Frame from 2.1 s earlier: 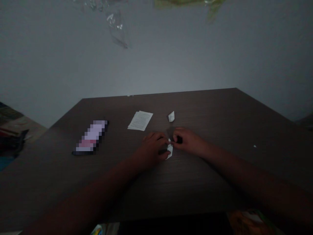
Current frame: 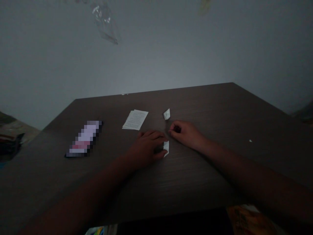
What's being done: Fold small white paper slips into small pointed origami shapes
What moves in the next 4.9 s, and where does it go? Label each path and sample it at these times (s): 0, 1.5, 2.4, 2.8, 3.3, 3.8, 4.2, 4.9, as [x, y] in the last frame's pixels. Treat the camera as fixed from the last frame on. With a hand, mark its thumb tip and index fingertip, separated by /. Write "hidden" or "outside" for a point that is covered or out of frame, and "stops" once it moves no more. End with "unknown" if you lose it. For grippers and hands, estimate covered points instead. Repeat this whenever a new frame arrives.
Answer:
left hand: [163, 151]/[168, 143] [158, 151]/[163, 148] [162, 161]/[168, 152] [163, 175]/[167, 152] [165, 178]/[170, 156] [166, 178]/[170, 159] [165, 176]/[169, 158] [164, 173]/[168, 160]
right hand: [170, 132]/[171, 134] [165, 149]/[164, 144] [168, 142]/[168, 145] [168, 144]/[167, 144] [167, 143]/[168, 144] [166, 146]/[169, 144] stops

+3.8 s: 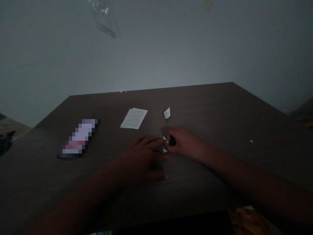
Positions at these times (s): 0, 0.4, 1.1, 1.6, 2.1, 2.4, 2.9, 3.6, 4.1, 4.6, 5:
small folded white paper slip: [165, 146] [166, 145] [166, 145] [162, 142] [163, 144] [163, 143] [166, 143] [163, 142] [162, 143] [163, 143] [163, 131]
left hand: [166, 179]/[170, 159] [165, 177]/[169, 158] [164, 174]/[168, 160] [156, 147]/[159, 149] [157, 146]/[162, 151] [157, 146]/[161, 152] [157, 159]/[161, 155] [156, 160]/[160, 154] [152, 150]/[152, 150] [160, 147]/[162, 145] [160, 137]/[159, 136]
right hand: [166, 146]/[169, 143] [165, 144]/[171, 142] [164, 144]/[169, 142] [165, 145]/[165, 146] [164, 143]/[167, 144] [164, 142]/[167, 143] [167, 145]/[169, 142] [170, 140]/[171, 141] [170, 138]/[171, 140] [169, 138]/[170, 140] [164, 136]/[166, 139]

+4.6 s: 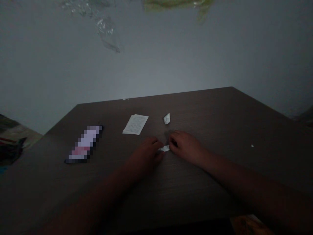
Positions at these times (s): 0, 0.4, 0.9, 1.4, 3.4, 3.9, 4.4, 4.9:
small folded white paper slip: [164, 149] [163, 136] [164, 136] [165, 137] [156, 133] [153, 130] [156, 130] [158, 139]
pointed white origami piece: [167, 119] [167, 119] [167, 119] [167, 119] [167, 119] [164, 119] [157, 142] [160, 145]
left hand: [161, 153]/[163, 150] [160, 143]/[159, 141] [163, 143]/[162, 143] [162, 145]/[162, 145] [155, 135]/[155, 134] [153, 133]/[152, 131] [152, 137]/[154, 133] [155, 144]/[157, 141]
right hand: [170, 143]/[171, 146] [164, 142]/[166, 145] [161, 142]/[165, 144] [162, 143]/[166, 144] [168, 135]/[164, 127] [167, 136]/[161, 128] [167, 147]/[163, 151] [167, 145]/[165, 150]

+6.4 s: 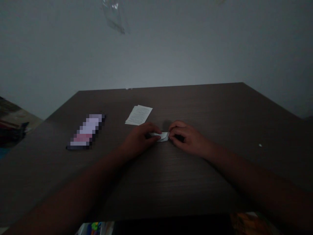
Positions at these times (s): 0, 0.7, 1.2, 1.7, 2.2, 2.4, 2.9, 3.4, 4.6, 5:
small folded white paper slip: [162, 135] [165, 137] [163, 136] [162, 135] [164, 134] [164, 133] [164, 133] [167, 136] [171, 137] [173, 137]
pointed white origami piece: [164, 139] [166, 141] [165, 140] [165, 138] [166, 137] [165, 136] [166, 135] [169, 138] [174, 141] [176, 141]
left hand: [159, 137]/[160, 135] [160, 139]/[163, 140] [157, 141]/[161, 139] [157, 140]/[162, 135] [156, 136]/[160, 134] [156, 135]/[160, 135] [158, 136]/[163, 134] [161, 137]/[166, 135] [163, 139]/[168, 132] [163, 142]/[168, 132]
right hand: [171, 138]/[170, 141] [170, 139]/[166, 139] [168, 142]/[166, 140] [170, 142]/[167, 140] [169, 140]/[168, 140] [169, 139]/[169, 141] [169, 135]/[170, 138] [170, 135]/[171, 138] [173, 133]/[174, 137] [176, 134]/[176, 138]

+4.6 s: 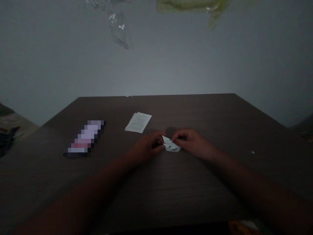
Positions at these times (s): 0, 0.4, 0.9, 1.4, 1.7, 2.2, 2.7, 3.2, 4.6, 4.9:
small folded white paper slip: [170, 144] [172, 144] [171, 148] [170, 149] [169, 150] [167, 146] stops
left hand: [162, 146]/[166, 139] [162, 149]/[167, 139] [165, 153]/[169, 142] [165, 152]/[168, 150] [165, 152]/[168, 152] [159, 152]/[162, 151] [157, 150]/[164, 152] [158, 150]/[163, 149] [159, 147]/[160, 152] [158, 146]/[160, 152]
right hand: [172, 140]/[172, 144] [175, 141]/[175, 145] [174, 146]/[174, 150] [174, 149]/[175, 153] [172, 149]/[174, 154] [175, 150]/[170, 149] [173, 148]/[170, 147] [173, 148]/[171, 146] [172, 147]/[172, 152] [173, 148]/[172, 152]

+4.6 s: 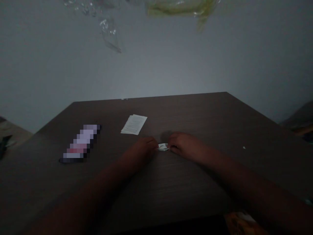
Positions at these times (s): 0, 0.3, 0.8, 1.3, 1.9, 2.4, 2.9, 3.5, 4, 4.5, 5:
small folded white paper slip: [163, 147] [163, 147] [163, 146] [161, 136] [163, 127] stops
pointed white origami piece: [164, 148] [164, 149] [164, 148] [162, 136] [163, 128] stops
stack of white paper slips: [134, 125] [134, 125] [134, 125] [134, 125] [136, 127] [143, 132] [148, 133] [148, 136] [153, 141] [157, 141] [160, 142]
left hand: [155, 148]/[157, 152] [155, 147]/[157, 153] [154, 148]/[158, 151] [148, 142]/[151, 129] [141, 137]/[139, 135] [148, 144]/[145, 139] [149, 147]/[148, 145] [148, 148]/[148, 152] [145, 143]/[147, 145] [143, 137]/[145, 142] [141, 139]/[144, 137]
right hand: [169, 148]/[169, 153] [169, 148]/[169, 153] [169, 148]/[167, 150] [168, 139]/[163, 140] [169, 138]/[162, 129] [165, 145]/[162, 145] [165, 146]/[163, 150] [164, 148]/[163, 152] [158, 161]/[149, 152] [159, 163]/[149, 151] [160, 159]/[151, 151]

